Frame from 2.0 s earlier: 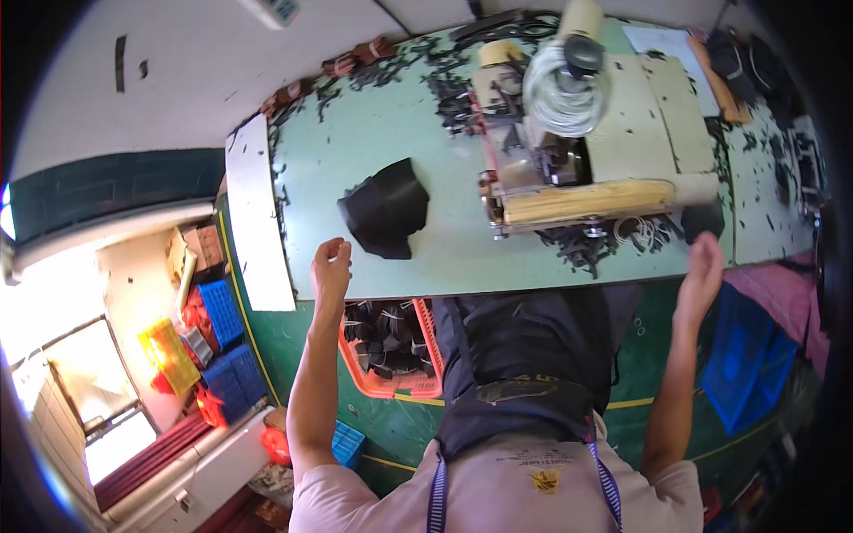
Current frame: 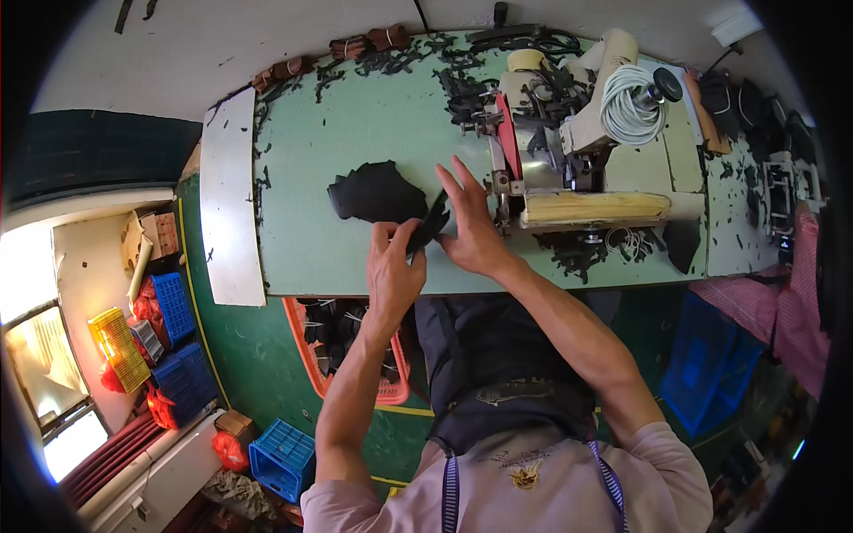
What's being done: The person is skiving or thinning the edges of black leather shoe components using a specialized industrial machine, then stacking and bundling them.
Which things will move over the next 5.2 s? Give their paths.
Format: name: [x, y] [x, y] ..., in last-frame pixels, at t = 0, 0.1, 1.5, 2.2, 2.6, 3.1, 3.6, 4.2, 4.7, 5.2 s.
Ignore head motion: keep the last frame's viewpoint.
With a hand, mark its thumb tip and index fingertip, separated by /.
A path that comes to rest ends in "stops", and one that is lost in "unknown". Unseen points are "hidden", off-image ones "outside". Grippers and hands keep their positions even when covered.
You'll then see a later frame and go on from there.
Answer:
stack of black leather pieces: [429, 224] [435, 246] [466, 244] [505, 229] [522, 220] [530, 220] [537, 219] [544, 219] [543, 224] [552, 223]
left hand: [420, 252]/[409, 221] [418, 268]/[413, 230] [480, 232]/[481, 161] [527, 187]/[508, 181] [530, 181]/[521, 178] [531, 179]/[514, 170] [536, 178]/[524, 172] [535, 180]/[521, 176] [529, 180]/[512, 171] [528, 183]/[518, 169]
right hand: [444, 226]/[449, 166] [451, 241]/[438, 194] [509, 256]/[492, 223] [557, 235]/[538, 224] [567, 238]/[561, 218] [574, 240]/[573, 214] [579, 239]/[579, 210] [583, 242]/[581, 213] [584, 248]/[582, 218] [588, 251]/[583, 220]

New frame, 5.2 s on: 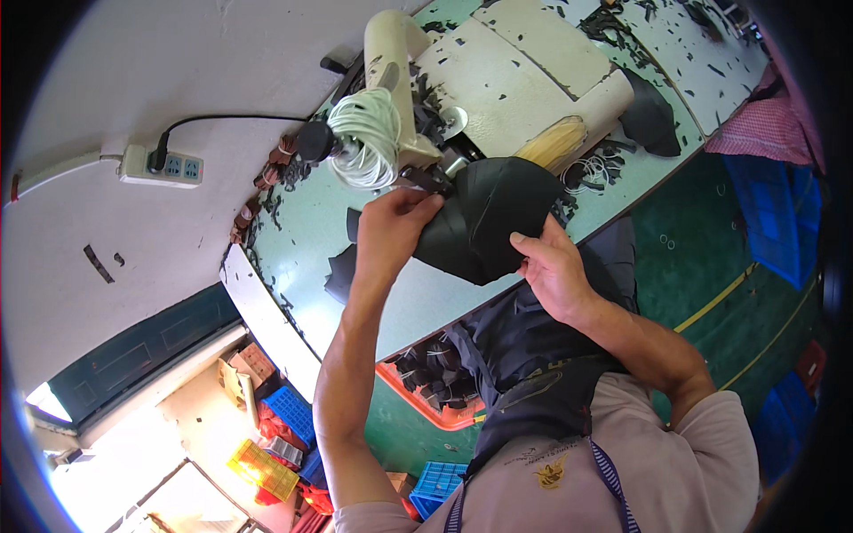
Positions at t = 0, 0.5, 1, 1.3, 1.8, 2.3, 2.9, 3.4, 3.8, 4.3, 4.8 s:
stack of black leather pieces: [489, 219] [507, 215] [500, 348] [508, 390] [457, 248] [460, 230] [481, 218] [485, 211] [488, 208] [485, 209] [496, 195]
left hand: [432, 211]/[424, 199] [452, 225]/[442, 209] [475, 362]/[483, 318] [475, 387]/[475, 359] [426, 222]/[426, 228] [428, 215]/[423, 214] [436, 218]/[437, 206] [439, 213]/[434, 209] [432, 216]/[432, 209] [431, 222]/[424, 212] [439, 214]/[433, 207]
right hand: [515, 237]/[503, 205] [516, 245]/[505, 202] [518, 358]/[492, 302] [526, 390]/[504, 356] [488, 230]/[482, 226] [502, 219]/[496, 208] [521, 211]/[522, 189] [526, 210]/[531, 184] [527, 209]/[532, 181] [528, 207]/[536, 183] [540, 201]/[549, 176]

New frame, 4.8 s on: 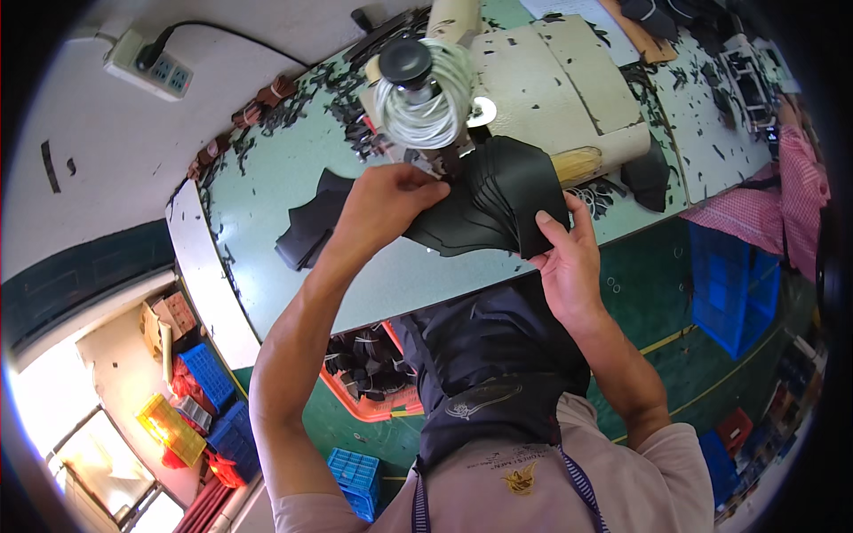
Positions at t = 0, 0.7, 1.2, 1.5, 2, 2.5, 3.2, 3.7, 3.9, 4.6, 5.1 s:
stack of black leather pieces: [496, 197] [513, 188] [475, 302] [478, 408] [426, 247] [418, 236] [415, 231] [410, 233] [434, 216] [428, 224] [434, 217]
left hand: [433, 199]/[425, 191] [436, 183]/[428, 181] [453, 327]/[451, 288] [446, 404]/[449, 366] [422, 221]/[417, 215] [422, 201]/[419, 200] [413, 188]/[396, 190] [408, 201]/[398, 205] [431, 191]/[424, 179] [429, 199]/[425, 187] [425, 201]/[423, 191]
right hand: [539, 215]/[549, 195] [540, 215]/[546, 191] [489, 326]/[500, 264] [477, 406]/[461, 367] [482, 218]/[485, 214] [510, 178]/[490, 139] [550, 195]/[539, 183] [550, 175]/[529, 164] [529, 179]/[510, 171] [530, 169]/[502, 157] [529, 168]/[500, 155]

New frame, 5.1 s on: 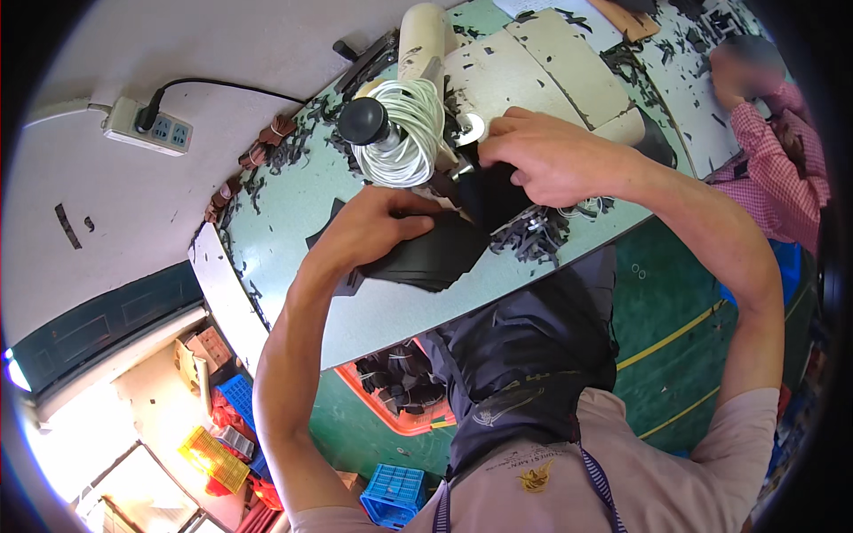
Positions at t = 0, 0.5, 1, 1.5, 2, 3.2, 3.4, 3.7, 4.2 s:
stack of black leather pieces: [443, 237] [445, 236] [453, 226] [477, 210] [490, 201] [565, 117] stops
stack of black leather pieces: [327, 257] [327, 257] [327, 257] [327, 257] [327, 257] [351, 268] [359, 292] [348, 298] [339, 282]
single black leather piece: [339, 208] [339, 208] [339, 208] [339, 208] [339, 208] [339, 208] [334, 234] [345, 227] hidden
left hand: [432, 222]/[429, 211] [431, 228]/[432, 219] [431, 228]/[430, 215] [432, 224]/[422, 216] [434, 222]/[429, 213] [342, 272]/[329, 246] [351, 299]/[340, 267] [343, 318]/[313, 314] [355, 291]/[332, 294]
right hand: [527, 177]/[497, 167] [530, 178]/[498, 168] [531, 186]/[501, 173] [526, 182]/[495, 167] [537, 186]/[501, 174] [409, 298]/[395, 274] [365, 250]/[356, 225] [370, 222]/[366, 200] [367, 292]/[363, 268]

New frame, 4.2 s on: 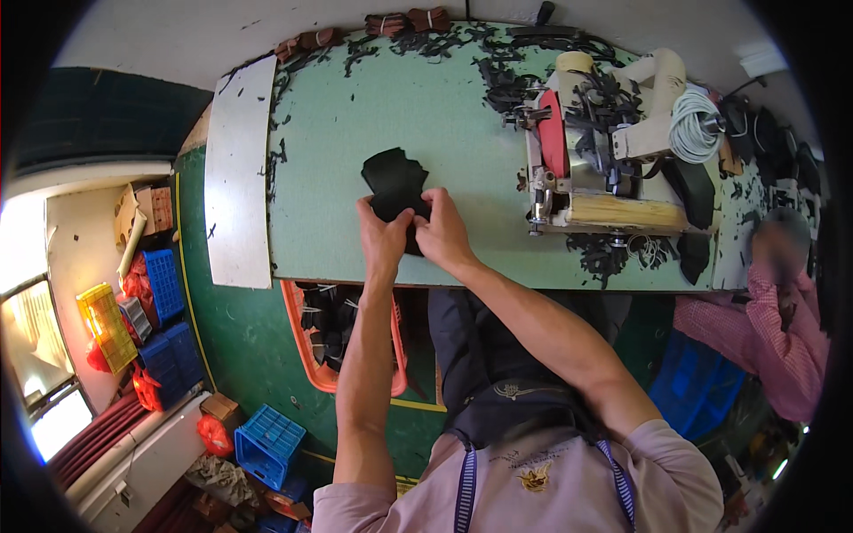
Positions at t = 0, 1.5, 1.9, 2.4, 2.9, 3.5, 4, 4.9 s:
stack of black leather pieces: [397, 191] [558, 238] [564, 227] [574, 220] [576, 220] [590, 223] [586, 223] [604, 223]
left hand: [412, 208]/[379, 198] [564, 195]/[559, 185] [570, 184]/[552, 181] [570, 180]/[556, 172] [574, 181]/[556, 171] [583, 181]/[567, 174] [569, 181]/[552, 170] [587, 179]/[571, 176]
right hand: [422, 216]/[431, 190] [577, 252]/[570, 227] [597, 237]/[584, 223] [607, 238]/[595, 217] [606, 245]/[600, 228] [614, 247]/[608, 225] [616, 251]/[613, 226] [622, 253]/[619, 225]

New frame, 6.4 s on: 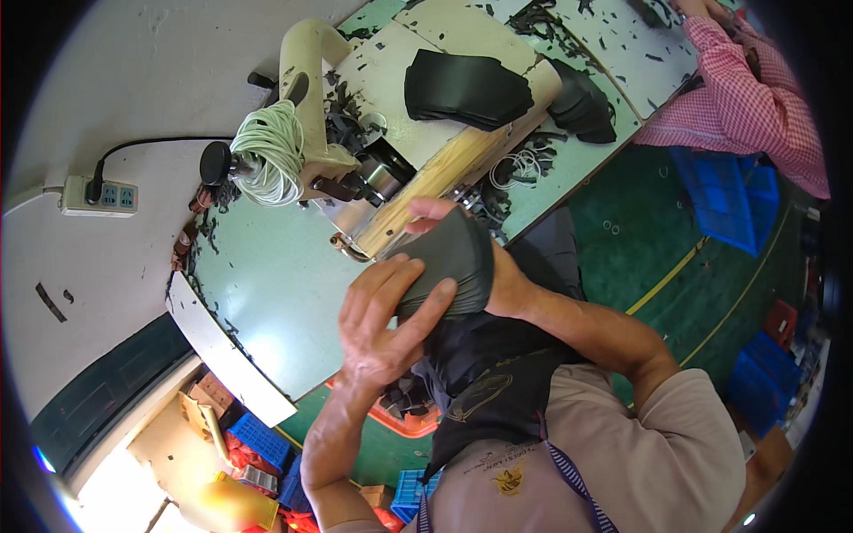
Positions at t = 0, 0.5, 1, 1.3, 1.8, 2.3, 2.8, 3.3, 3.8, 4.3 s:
stack of black leather pieces: [449, 264] [466, 391] [400, 260] [385, 250] [399, 235] [405, 232] [401, 226] [415, 210] [411, 214] [422, 200]
left hand: [410, 306]/[439, 285] [439, 410]/[435, 369] [360, 248]/[361, 236] [356, 229]/[354, 237] [360, 229]/[361, 234] [363, 229]/[364, 230] [361, 225]/[359, 224] [364, 217]/[360, 214] [363, 226]/[355, 222] [366, 219]/[360, 215]
right hand: [430, 286]/[413, 214] [486, 387]/[459, 357] [426, 256]/[421, 230] [419, 230]/[420, 218] [437, 220]/[437, 211] [442, 220]/[443, 199] [446, 216]/[448, 190] [456, 209]/[458, 187] [457, 208]/[454, 192] [469, 201]/[467, 189]

